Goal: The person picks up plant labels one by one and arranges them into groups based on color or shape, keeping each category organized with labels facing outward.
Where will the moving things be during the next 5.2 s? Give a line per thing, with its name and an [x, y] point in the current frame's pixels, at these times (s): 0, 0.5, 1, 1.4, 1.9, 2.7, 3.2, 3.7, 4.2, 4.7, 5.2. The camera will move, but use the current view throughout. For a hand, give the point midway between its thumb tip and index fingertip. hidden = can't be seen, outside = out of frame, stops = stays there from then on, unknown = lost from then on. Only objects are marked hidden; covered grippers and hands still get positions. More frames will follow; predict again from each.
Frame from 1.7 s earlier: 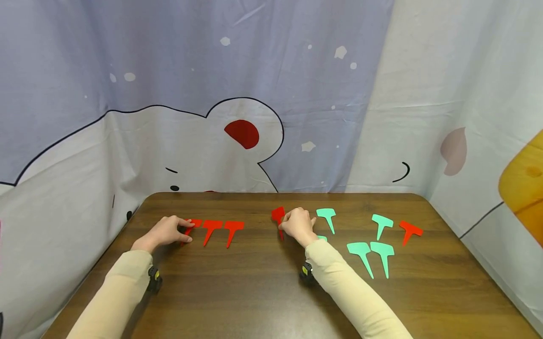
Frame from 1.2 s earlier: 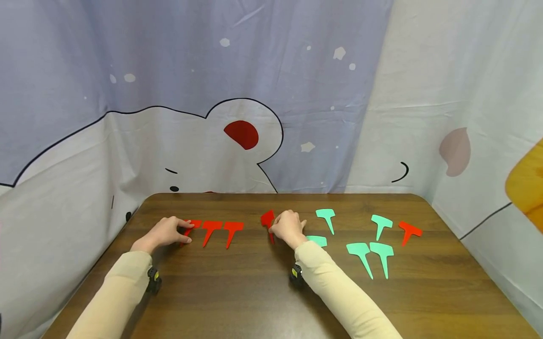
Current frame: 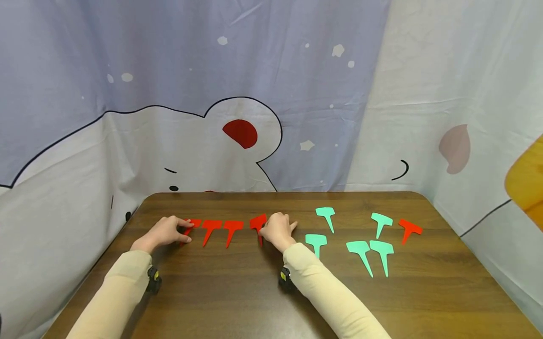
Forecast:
right hand: [264, 232] [261, 233] [260, 233] [259, 232] [259, 232] [260, 229] [264, 222] [274, 218] [291, 215] [313, 212] [333, 211]

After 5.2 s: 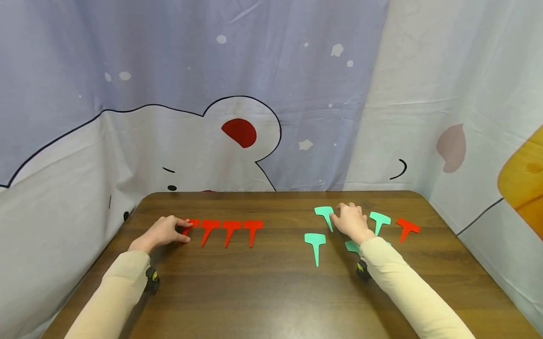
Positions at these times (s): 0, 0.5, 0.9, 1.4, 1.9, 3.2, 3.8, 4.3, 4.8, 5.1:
right hand: [332, 210] [353, 211] [365, 214] [384, 219] [397, 224] [409, 232] [411, 230] [410, 231] [405, 231] [403, 229]

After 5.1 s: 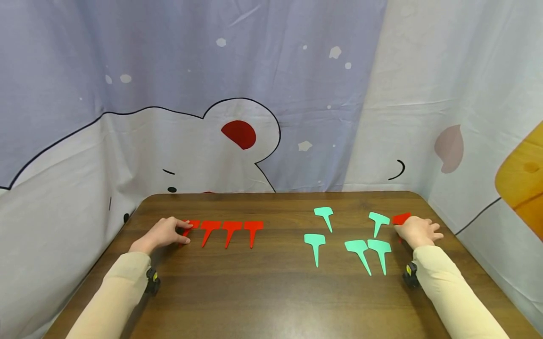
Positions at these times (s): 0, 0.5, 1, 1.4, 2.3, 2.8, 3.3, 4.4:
red T-shaped plant label: [401, 221] [401, 221] [399, 220] [394, 218] [359, 210] [343, 209] [326, 207] [287, 215]
right hand: [402, 229] [404, 228] [404, 229] [393, 228] [360, 220] [345, 218] [328, 216] [289, 224]

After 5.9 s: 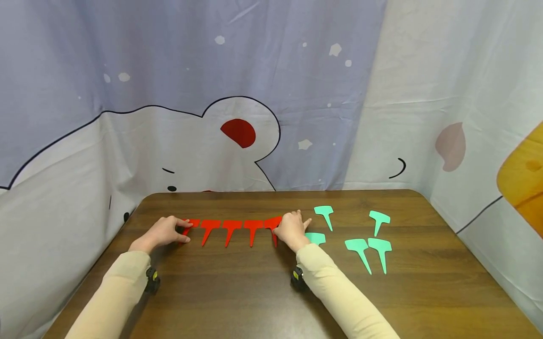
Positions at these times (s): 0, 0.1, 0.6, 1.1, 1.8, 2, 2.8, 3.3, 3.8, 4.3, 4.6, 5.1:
right hand: [277, 230] [277, 230] [277, 230] [276, 230] [282, 223] [286, 221] [301, 225] [311, 232] [317, 245] stops

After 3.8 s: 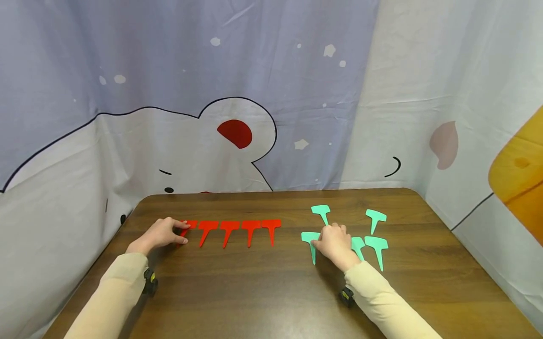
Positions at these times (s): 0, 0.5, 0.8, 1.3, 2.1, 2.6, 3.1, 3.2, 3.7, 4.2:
mint green T-shaped plant label: [311, 239] [310, 239] [310, 237] [312, 239] [311, 233] [309, 231] [306, 231] [303, 230] [293, 232] [278, 233]
right hand: [314, 244] [313, 244] [314, 243] [315, 243] [311, 242] [309, 241] [305, 239] [303, 239] [292, 239] [281, 241]

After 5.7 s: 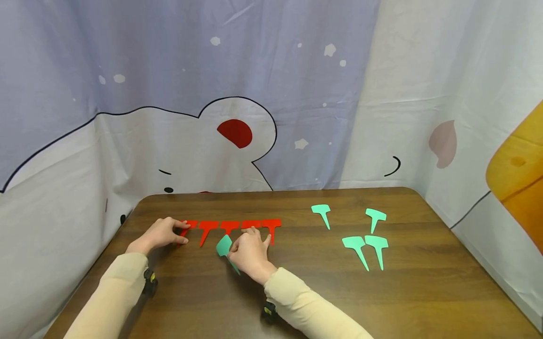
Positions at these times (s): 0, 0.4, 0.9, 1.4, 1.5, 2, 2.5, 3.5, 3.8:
mint green T-shaped plant label: [226, 249] [210, 254] [200, 259] [194, 263] [192, 264] [186, 268] [181, 268] [175, 269] [173, 269]
right hand: [232, 255] [220, 262] [211, 264] [202, 265] [201, 266] [194, 269] [188, 270] [180, 271] [178, 271]

